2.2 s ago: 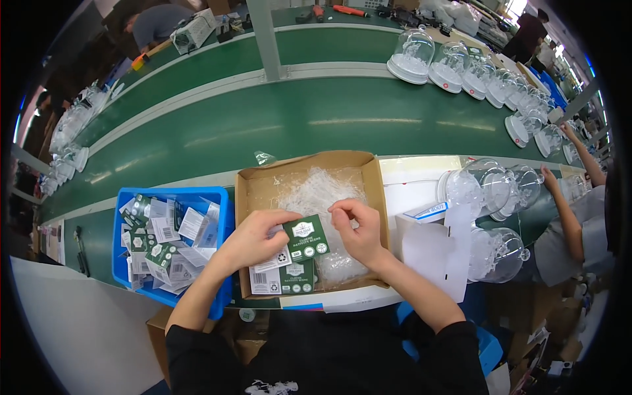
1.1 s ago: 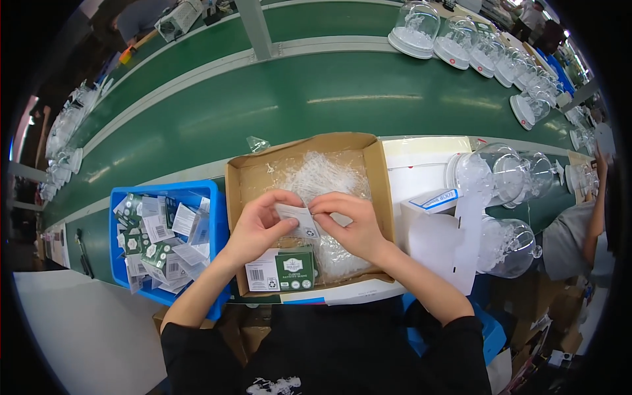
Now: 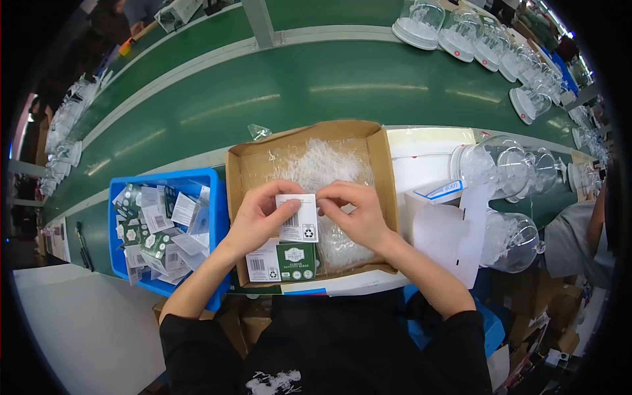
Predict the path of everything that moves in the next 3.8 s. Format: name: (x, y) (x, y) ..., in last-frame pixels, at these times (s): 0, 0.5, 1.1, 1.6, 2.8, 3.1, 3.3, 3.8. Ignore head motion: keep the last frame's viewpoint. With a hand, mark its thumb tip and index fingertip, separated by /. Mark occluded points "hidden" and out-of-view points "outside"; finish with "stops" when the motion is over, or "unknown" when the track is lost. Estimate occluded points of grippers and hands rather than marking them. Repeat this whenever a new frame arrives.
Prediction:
green and white folding paper tag: (297, 218) (298, 220) (294, 222) (301, 205) (311, 188) (314, 190) (312, 200) (309, 192)
left hand: (298, 204)/(304, 196) (300, 206)/(303, 201) (307, 217)/(300, 209) (286, 195)/(279, 190) (300, 212)/(301, 205) (300, 210)/(304, 202) (302, 213)/(306, 204) (301, 209)/(304, 195)
right hand: (323, 203)/(317, 200) (322, 206)/(317, 202) (313, 221)/(307, 200) (315, 216)/(314, 208) stops

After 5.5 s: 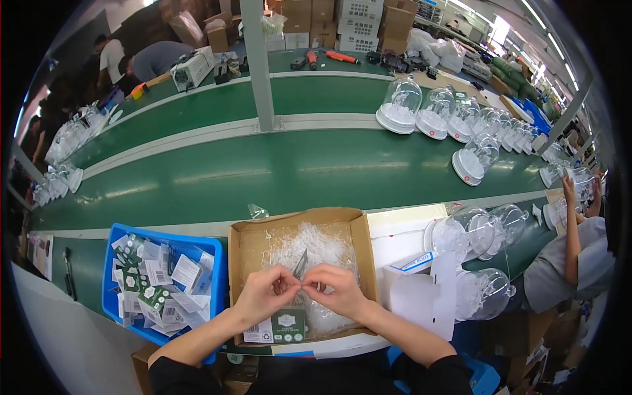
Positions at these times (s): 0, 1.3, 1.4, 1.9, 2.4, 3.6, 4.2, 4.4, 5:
green and white folding paper tag: (300, 267) (274, 263) (257, 266) (180, 275) stops
green and white folding paper tag: (274, 326) (274, 326) (274, 326) (274, 326) (274, 326) (270, 320) (273, 289) (275, 278) (279, 281)
left hand: (298, 289)/(294, 283) (267, 264)/(269, 255) (229, 240)/(231, 230) (276, 290)/(274, 267) (285, 321)/(292, 299) (277, 301)/(276, 299) (274, 272)/(283, 266) (267, 272)/(283, 254) (274, 272)/(287, 259)
right hand: (307, 288)/(306, 282) (318, 272)/(317, 270) (317, 274)/(317, 273) (312, 280)/(312, 271) (316, 280)/(319, 269) (324, 266)/(329, 267) (332, 256)/(333, 263) (333, 255)/(332, 259) (332, 257)/(327, 261)

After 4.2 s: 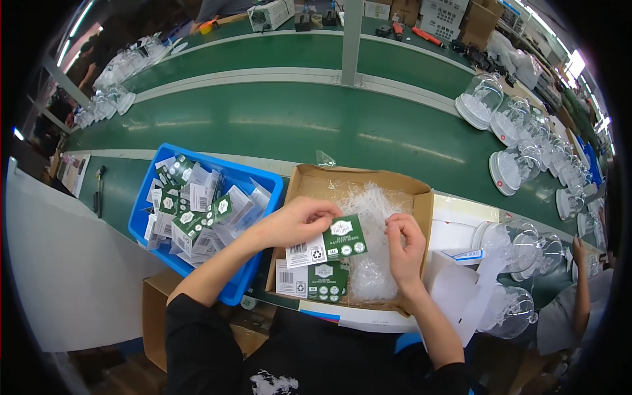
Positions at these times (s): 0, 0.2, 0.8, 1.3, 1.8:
green and white folding paper tag: (325, 243) (332, 231) (335, 235) (343, 236) (350, 249)
left hand: (329, 225)/(339, 222) (322, 223)/(343, 209) (330, 225)/(346, 215) (340, 225)/(346, 215) (350, 238)/(350, 215)
right hand: (390, 225)/(388, 232) (392, 225)/(389, 228) (390, 226)/(384, 229) (375, 236)/(376, 222) (368, 243)/(368, 238)

